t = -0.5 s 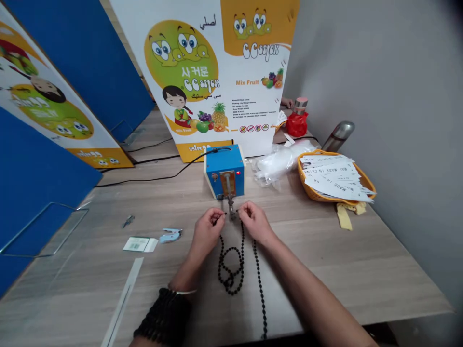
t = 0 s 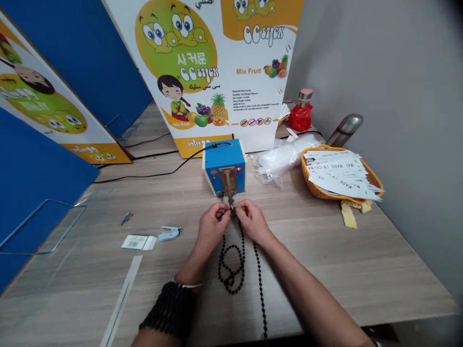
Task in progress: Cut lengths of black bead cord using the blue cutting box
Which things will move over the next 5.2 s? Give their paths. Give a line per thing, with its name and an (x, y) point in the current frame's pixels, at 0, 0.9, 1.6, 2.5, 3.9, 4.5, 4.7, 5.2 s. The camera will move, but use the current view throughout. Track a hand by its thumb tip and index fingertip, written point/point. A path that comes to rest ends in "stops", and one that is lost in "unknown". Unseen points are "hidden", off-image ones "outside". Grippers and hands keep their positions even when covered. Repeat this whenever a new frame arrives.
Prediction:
length of black bead cord: (231, 268) (232, 268) (220, 324) hidden hidden hidden hidden hidden
long black bead cord: (261, 289) (263, 289) (270, 327) outside (289, 341) (284, 324) (284, 329) (288, 335)
left hand: (229, 212)/(229, 211) (232, 217)/(231, 217) (157, 346)/(207, 296) outside (213, 346)/(203, 314) stops
right hand: (238, 209)/(237, 212) (237, 213)/(237, 218) (251, 239)/(246, 243) outside outside outside/(294, 329) outside/(298, 337) outside/(305, 344)

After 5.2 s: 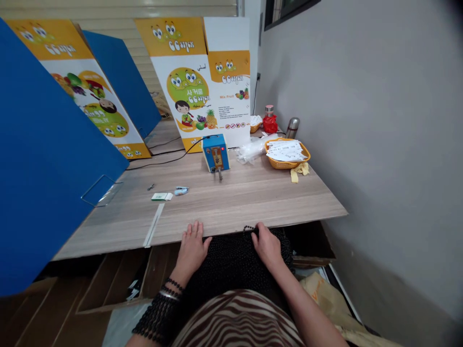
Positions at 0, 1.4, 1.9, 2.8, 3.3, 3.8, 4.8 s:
right hand: (255, 234)/(257, 231) (255, 233)/(257, 229) (255, 233)/(257, 228) (254, 234)/(255, 230) (253, 232)/(253, 229) (252, 231)/(253, 229) (256, 225)/(256, 227)

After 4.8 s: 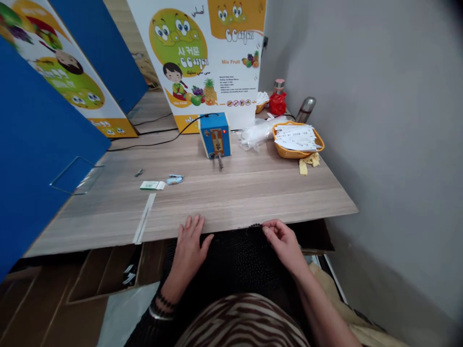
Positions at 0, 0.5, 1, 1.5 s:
left hand: (210, 235)/(205, 219) (241, 261)/(247, 248) (170, 248)/(166, 248) (178, 261)/(179, 258)
right hand: (265, 228)/(263, 228) (250, 246)/(249, 246) (205, 245)/(211, 232) (213, 264)/(214, 263)

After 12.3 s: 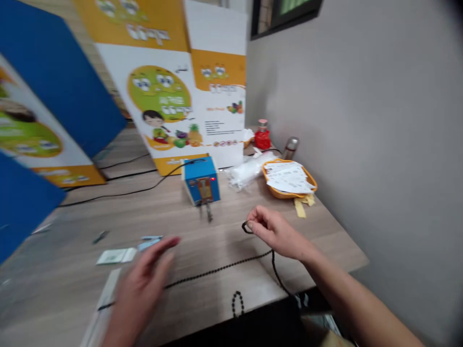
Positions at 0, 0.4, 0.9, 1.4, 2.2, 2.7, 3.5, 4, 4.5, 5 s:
long black bead cord: (250, 259) (233, 250) (244, 257) (253, 266) hidden hidden (227, 275) stops
length of black bead cord: hidden hidden hidden (203, 266) (199, 277) (200, 276) (214, 251) stops
left hand: (178, 255)/(181, 239) (208, 233)/(211, 231) (203, 223)/(205, 223) (203, 232)/(208, 232) outside (192, 343)/(193, 342) (203, 217)/(203, 217) (205, 216)/(206, 215) (205, 217)/(206, 216) (207, 221)/(207, 221)
right hand: (252, 223)/(255, 228) (213, 228)/(215, 231) (212, 218)/(211, 220) (222, 216)/(224, 218) (139, 312)/(143, 314) (146, 298)/(143, 301) (213, 212)/(212, 215) (212, 212)/(211, 215) (212, 214)/(211, 217) (213, 217)/(213, 221)

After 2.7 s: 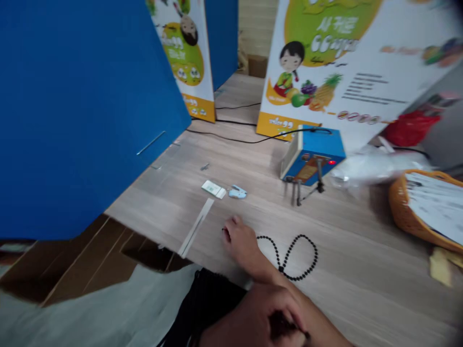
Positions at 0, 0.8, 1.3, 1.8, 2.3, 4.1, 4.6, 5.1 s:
long black bead cord: hidden (319, 276) (319, 275) (319, 274) (318, 276) outside outside outside
length of black bead cord: (293, 258) (305, 239) (306, 239) (305, 239) (306, 240) hidden hidden hidden
left hand: (299, 338)/(299, 336) (301, 195)/(299, 195) (302, 194)/(301, 193) (302, 196)/(300, 195) (305, 202)/(301, 201) unknown
right hand: (230, 232)/(227, 233) (316, 196)/(312, 198) (314, 195)/(311, 198) (313, 197)/(311, 200) (313, 202)/(309, 205) outside unknown

